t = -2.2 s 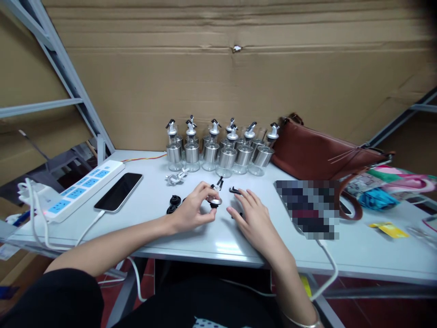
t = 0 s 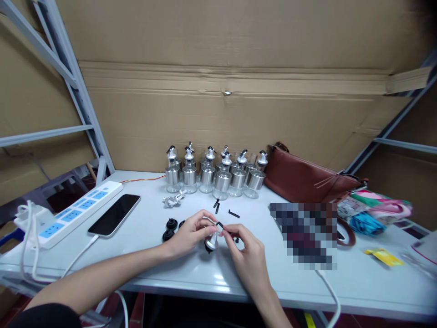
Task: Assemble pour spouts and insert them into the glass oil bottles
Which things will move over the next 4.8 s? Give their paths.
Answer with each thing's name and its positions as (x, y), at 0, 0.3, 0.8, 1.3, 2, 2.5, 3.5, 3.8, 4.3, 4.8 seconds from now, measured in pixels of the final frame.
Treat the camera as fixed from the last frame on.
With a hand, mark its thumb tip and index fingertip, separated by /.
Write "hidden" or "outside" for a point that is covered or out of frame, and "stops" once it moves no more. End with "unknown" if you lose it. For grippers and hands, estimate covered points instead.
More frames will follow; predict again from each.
silver pour spout with black stopper: (212, 241) (212, 243) (213, 243) (212, 234) (223, 246) (223, 248) stops
black spout lever: (221, 226) (218, 228) (219, 228) (214, 222) (220, 236) (222, 241) (222, 240) (220, 230) (222, 236) (219, 237)
left hand: (219, 228)/(215, 223) (220, 230)/(215, 223) (220, 229)/(212, 226) (218, 222)/(207, 222) (222, 248)/(209, 240) (222, 241)/(211, 245) (219, 244)/(216, 247) (220, 238)/(216, 242) (222, 241)/(213, 246) (223, 240)/(213, 245)
right hand: (227, 230)/(224, 234) (226, 232)/(223, 237) (224, 234)/(222, 238) (211, 238)/(213, 225) (220, 242)/(214, 235) (214, 242)/(222, 243) (213, 241)/(216, 225) (213, 238)/(220, 221) (213, 241)/(221, 219) (214, 243)/(218, 220)

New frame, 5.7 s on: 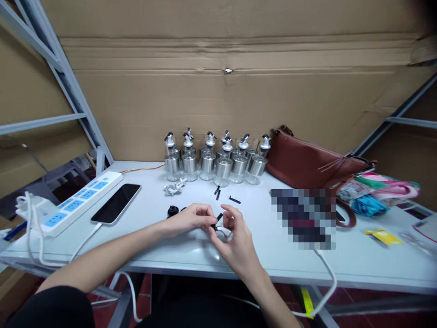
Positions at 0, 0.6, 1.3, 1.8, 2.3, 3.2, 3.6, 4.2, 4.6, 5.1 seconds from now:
black spout lever: (219, 217) (220, 225) (220, 225) hidden hidden (222, 228) (222, 229) (221, 231) (221, 229) (222, 226)
left hand: (222, 222)/(212, 224) (221, 230)/(220, 225) (222, 228)/(220, 226) (222, 226)/(217, 227) (222, 227)/(219, 226) (221, 232)/(220, 233) (223, 231)/(222, 230) (220, 234)/(221, 234) (221, 235)/(222, 234) (221, 227)/(217, 229)
right hand: (214, 226)/(220, 207) (212, 228)/(219, 205) (211, 228)/(220, 205) (211, 227)/(221, 202) (212, 230)/(219, 200) (215, 235)/(216, 213) (214, 233)/(214, 215) (213, 234)/(213, 213) (214, 235)/(213, 216) (210, 230)/(212, 209)

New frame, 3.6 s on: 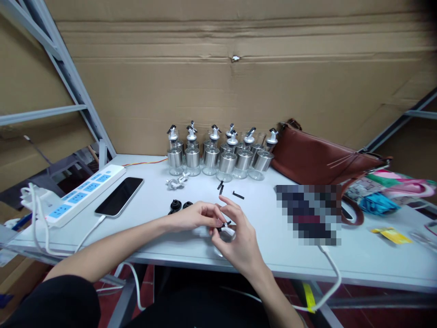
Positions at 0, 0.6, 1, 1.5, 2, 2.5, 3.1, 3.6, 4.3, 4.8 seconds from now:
silver pour spout with black stopper: (226, 231) (227, 233) (227, 233) (225, 229) (225, 230) (225, 229) (225, 230) (227, 233) (236, 230) (262, 224)
black spout lever: (226, 224) (225, 226) (225, 224) (225, 221) (225, 221) (226, 220) (224, 223) (225, 227) (232, 225) (253, 217)
left hand: (227, 226)/(226, 225) (223, 229)/(224, 229) (225, 231)/(225, 229) (225, 222)/(220, 224) (226, 222)/(220, 224) (227, 222)/(221, 222) (226, 218)/(224, 223) (224, 228)/(227, 229) (225, 217)/(229, 226) (225, 217)/(228, 226)
right hand: (217, 228)/(218, 210) (217, 229)/(217, 208) (218, 229)/(216, 211) (214, 225)/(216, 204) (213, 226)/(217, 203) (215, 224)/(220, 203) (215, 224)/(219, 203) (218, 229)/(217, 213) (227, 223)/(227, 215) (241, 219)/(241, 204)

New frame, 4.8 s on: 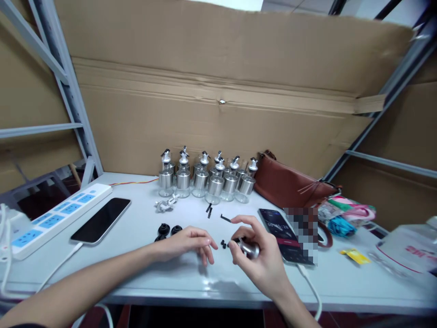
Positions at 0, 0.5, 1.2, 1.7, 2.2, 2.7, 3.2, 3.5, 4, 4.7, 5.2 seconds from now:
silver pour spout with black stopper: (249, 248) (251, 148) (224, 134) (210, 126) (230, 147) (214, 197) (210, 202) (209, 206) (212, 207) (210, 161) (203, 153)
black spout lever: (240, 241) (252, 144) hidden hidden hidden hidden hidden (214, 195) (213, 202) (211, 156) (203, 149)
glass oil bottle with steel sleeve: hidden hidden (201, 165) (203, 147) (211, 184) (202, 229) (205, 234) (204, 233) (205, 234) (204, 182) (201, 174)
left hand: (215, 242)/(217, 252) (215, 241)/(216, 251) (215, 241)/(215, 251) (216, 241)/(215, 251) (210, 242)/(207, 212) (211, 256)/(209, 234) (209, 260)/(210, 237) (209, 262)/(210, 236) (211, 264)/(214, 234) (210, 235)/(208, 218) (216, 284)/(226, 264)
right hand: (230, 243)/(230, 228) (244, 150)/(242, 150) (200, 157)/(201, 156) (208, 135)/(205, 134) (218, 160)/(221, 157) (209, 205)/(209, 206) (204, 184)/(207, 190) (203, 195)/(206, 199) (200, 223)/(206, 208) (200, 170)/(207, 158) (199, 169)/(197, 163)

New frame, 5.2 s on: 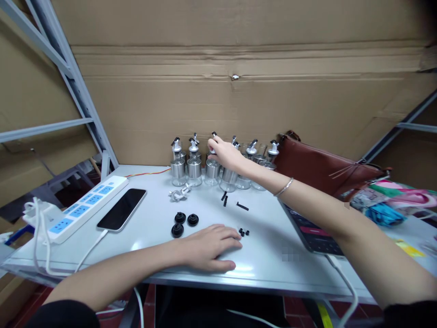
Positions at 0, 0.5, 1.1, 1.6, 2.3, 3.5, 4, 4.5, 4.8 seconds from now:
silver pour spout top: (185, 191) (185, 191) (186, 191) (187, 190) (208, 199) (218, 202) (214, 205) (217, 207) (217, 208)
small black spout plug: hidden hidden hidden hidden hidden (243, 228) (243, 228) (238, 226) (228, 211)
left hand: (235, 272)/(244, 252) (234, 269)/(243, 251) (198, 197)/(196, 199) (189, 196)/(185, 196) (207, 202)/(212, 193) (214, 214)/(212, 198) (215, 219)/(213, 199) (217, 221)/(217, 199) (216, 221)/(217, 200)
right hand: (210, 156)/(209, 150) (224, 167)/(219, 166) (325, 152)/(334, 155) (256, 158)/(259, 155) (210, 195)/(215, 201) (217, 209)/(227, 205) (231, 220)/(231, 215) (238, 225)/(238, 224) (230, 211)/(231, 216)

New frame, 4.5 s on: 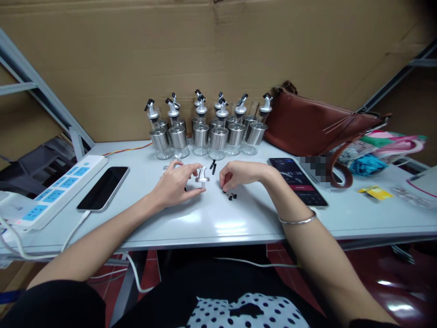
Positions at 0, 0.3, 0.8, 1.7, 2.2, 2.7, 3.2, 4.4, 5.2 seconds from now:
silver pour spout top: (202, 176) (203, 177) (203, 177) (204, 176) (202, 174) (204, 164) (200, 155) (199, 163) (198, 164)
black ribbed stopper: hidden hidden hidden hidden hidden (179, 189) (185, 163) (190, 162) (192, 163)
small black spout plug: (225, 191) (215, 179) (205, 166) (207, 164) hidden hidden hidden hidden hidden
left hand: (203, 190)/(202, 168) (203, 190)/(203, 169) (202, 189)/(205, 168) (202, 188)/(205, 165) (200, 185)/(201, 159) (186, 185)/(182, 188) (183, 156)/(177, 163) (186, 161)/(196, 164) (190, 164)/(196, 164)
right hand: (226, 190)/(225, 190) (218, 178)/(218, 183) (204, 167)/(208, 167) (204, 162)/(208, 163) (205, 157)/(199, 171) (205, 148)/(205, 160) (205, 155)/(206, 154) (202, 164)/(206, 162) (200, 164)/(205, 162)

